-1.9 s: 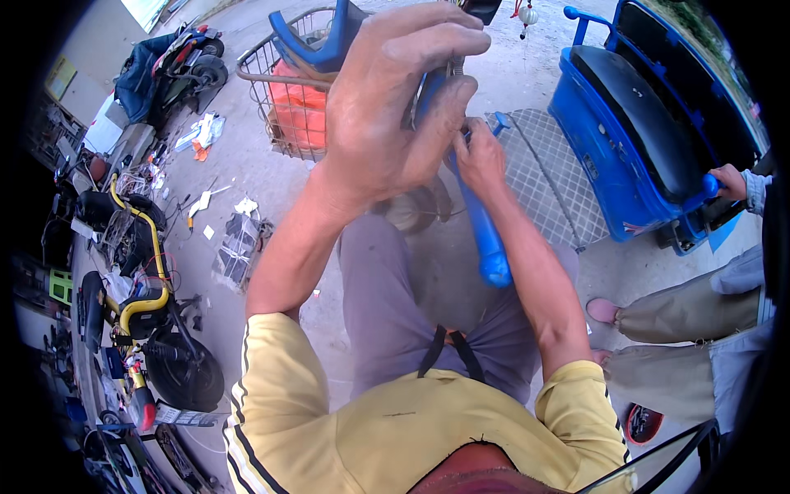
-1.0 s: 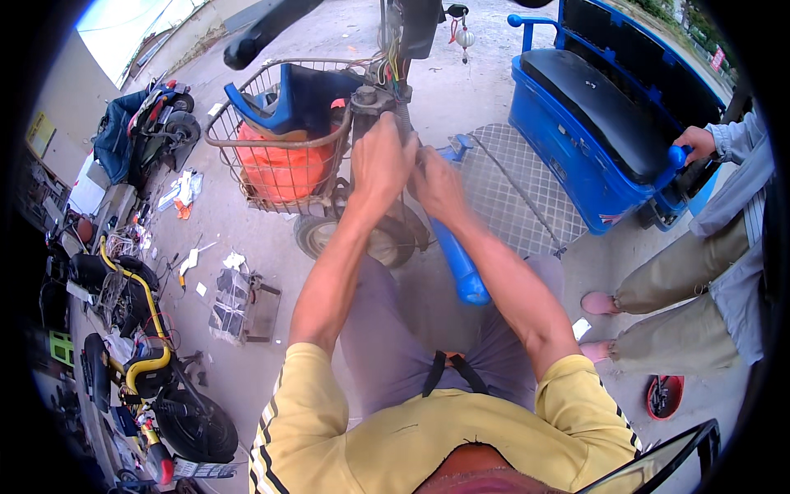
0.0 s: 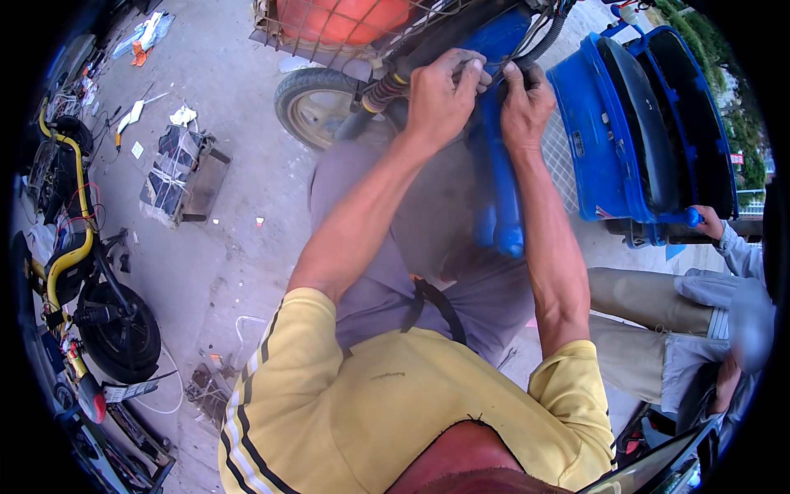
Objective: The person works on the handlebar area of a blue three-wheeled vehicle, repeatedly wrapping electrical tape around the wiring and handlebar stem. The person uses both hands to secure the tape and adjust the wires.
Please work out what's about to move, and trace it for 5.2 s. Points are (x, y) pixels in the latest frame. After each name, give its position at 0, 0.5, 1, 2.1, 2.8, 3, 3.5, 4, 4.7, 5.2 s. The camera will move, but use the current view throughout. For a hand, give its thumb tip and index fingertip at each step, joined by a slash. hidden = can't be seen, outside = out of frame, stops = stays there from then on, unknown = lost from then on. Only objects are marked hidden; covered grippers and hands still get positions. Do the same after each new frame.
roll of black electrical tape: (526, 74) (499, 73) hidden hidden (516, 61) (540, 36) (543, 18) (563, 23) stops
left hand: (477, 64)/(482, 62) (465, 78)/(466, 71) (462, 81)/(465, 70) outside outside outside outside outside outside outside
right hand: (508, 65)/(506, 69) (494, 68)/(488, 64) (486, 66)/(486, 67) (483, 56)/(481, 49) (511, 49)/(511, 39) (530, 19)/(532, 11) (534, 4)/(527, 2) (548, 2)/(538, 1) outside outside

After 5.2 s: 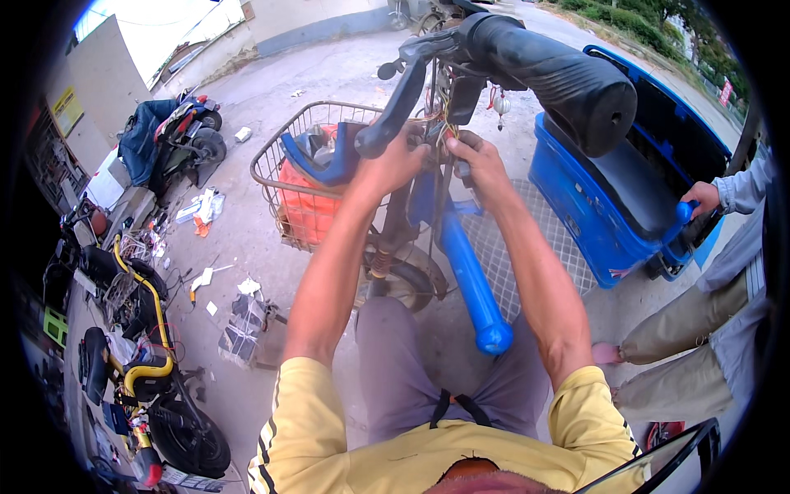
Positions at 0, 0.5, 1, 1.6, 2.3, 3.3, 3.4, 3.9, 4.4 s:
left hand: (422, 147)/(420, 133) (427, 154)/(425, 144) (426, 146)/(420, 142) (426, 150)/(417, 146) (400, 139)/(405, 120) (416, 129)/(410, 125) (419, 133)/(414, 128) (425, 154)/(426, 141) (442, 151)/(443, 138)
right hand: (449, 140)/(443, 144) (450, 140)/(445, 141) (449, 140)/(445, 143) (447, 140)/(445, 141) (450, 143)/(448, 152) (447, 154)/(442, 151) (448, 155)/(442, 148) (460, 154)/(460, 144) (455, 154)/(458, 143)

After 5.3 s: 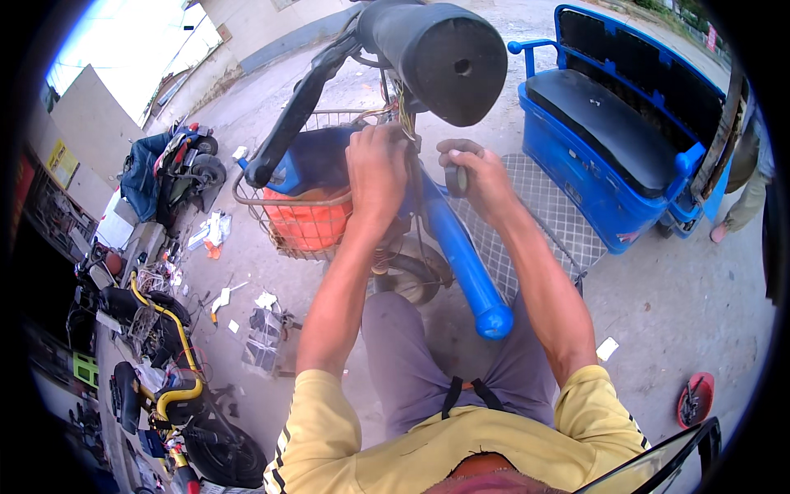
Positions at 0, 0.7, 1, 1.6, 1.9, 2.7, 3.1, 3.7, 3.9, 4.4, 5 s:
roll of black electrical tape: (456, 177) (429, 155) (430, 153) (429, 154) (429, 152) (440, 156) (447, 185) (459, 234) (462, 239) (459, 253) (459, 262)
left hand: (404, 144)/(398, 129) (403, 138)/(397, 128) (394, 133)/(393, 128) (400, 139)/(400, 135) (383, 135)/(380, 127) (393, 146)/(393, 137) (429, 193)/(422, 180) (440, 231)/(446, 215) (457, 246)/(452, 218) (454, 247)/(443, 232) (448, 243)/(453, 245)
right hand: (449, 150)/(437, 149) (415, 151)/(413, 148) (415, 151)/(414, 149) (413, 151)/(412, 148) (415, 149)/(413, 147) (421, 149)/(418, 153) (444, 156)/(432, 159) (467, 241)/(460, 225) (471, 255)/(470, 235) (469, 273)/(468, 247) (465, 280)/(465, 257)

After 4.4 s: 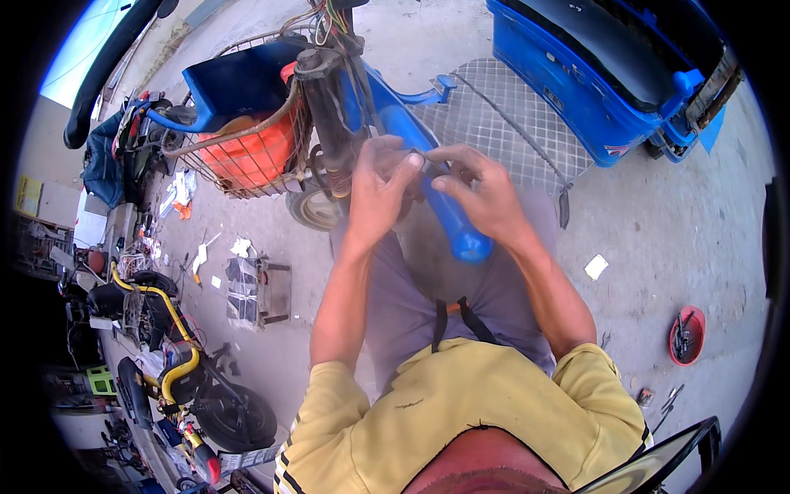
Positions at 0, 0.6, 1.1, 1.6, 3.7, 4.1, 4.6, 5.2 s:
roll of black electrical tape: (422, 164) (423, 175) (413, 166) (466, 157) hidden hidden hidden hidden
left hand: (415, 158)/(402, 143) (408, 154)/(416, 156) (394, 141)/(407, 146) (372, 126)/(360, 113) unknown
right hand: (436, 187)/(432, 157) (433, 196)/(430, 169) (423, 187)/(422, 159) (450, 164)/(455, 141) (360, 93)/(370, 91) (370, 92)/(389, 90) (381, 91)/(400, 92) (363, 101)/(376, 102)

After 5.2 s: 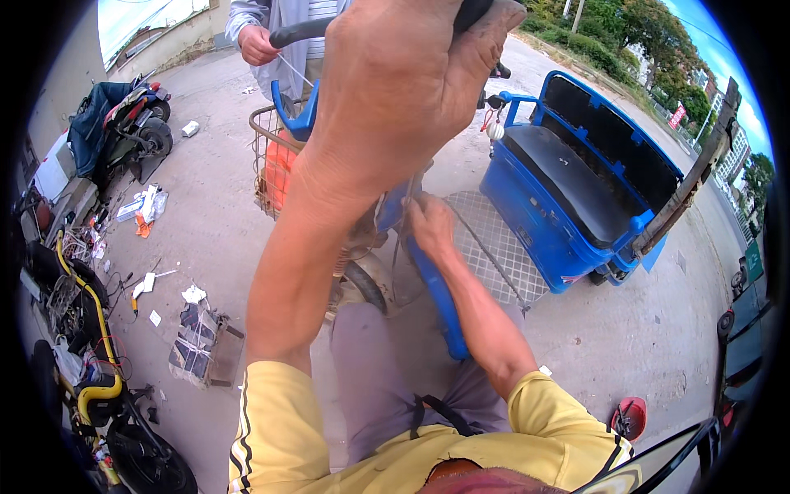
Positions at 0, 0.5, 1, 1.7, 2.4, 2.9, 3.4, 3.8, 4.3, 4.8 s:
roll of black electrical tape: hidden hidden hidden (462, 240) (458, 245) (459, 252) (462, 252) (464, 256) stops
black tricycle handlebar: (475, 19) (529, 71) (559, 82) (522, 74) stops
left hand: (523, 5)/outside (600, 104)/(585, 41) (603, 189)/(650, 147) (463, 251)/(449, 227) (453, 261)/(447, 243) (446, 252)/(443, 244) (449, 261)/(447, 250) (444, 265)/(442, 257) (448, 263)/(447, 251) (451, 266)/(450, 255)
right hand: (406, 201)/(411, 205) (416, 199)/(418, 200) (447, 202)/(444, 200) (479, 249)/(464, 236) (451, 269)/(460, 245) (453, 276)/(460, 249) (456, 277)/(462, 253) (464, 280)/(465, 257) (468, 278)/(470, 255) (470, 280)/(473, 258)

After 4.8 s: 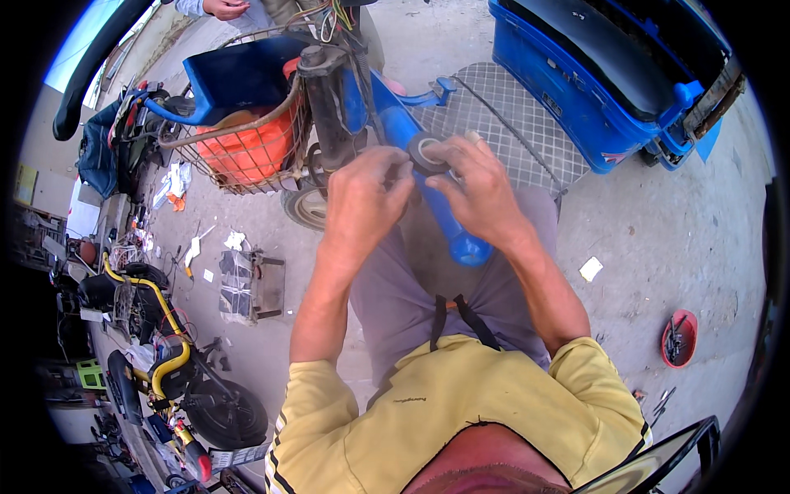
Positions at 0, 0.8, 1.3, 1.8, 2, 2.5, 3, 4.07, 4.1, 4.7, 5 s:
roll of black electrical tape: (428, 153) (434, 155) (435, 163) (444, 175) (447, 185) (409, 136) (381, 49) (363, 48) (362, 49) (372, 35) (376, 27)
left hand: (403, 169)/(400, 156) (408, 171)/(405, 159) (411, 177)/(403, 173) (411, 182)/(421, 156) (412, 188)/(420, 176) (388, 132)/(383, 129) (352, 60)/(346, 61) (335, 47)/(339, 51) (335, 47)/(338, 50) (346, 38)/(349, 45) (351, 26)/(359, 41)
right hand: (434, 182)/(429, 154) (435, 183)/(436, 155) (444, 186)/(437, 158) (453, 163)/(439, 151) (447, 164)/(430, 156) (401, 149)/(398, 118) (372, 50)/(375, 40) (359, 44)/(356, 47) (358, 44)/(354, 48) (363, 39)/(357, 42) (362, 33)/(363, 38)

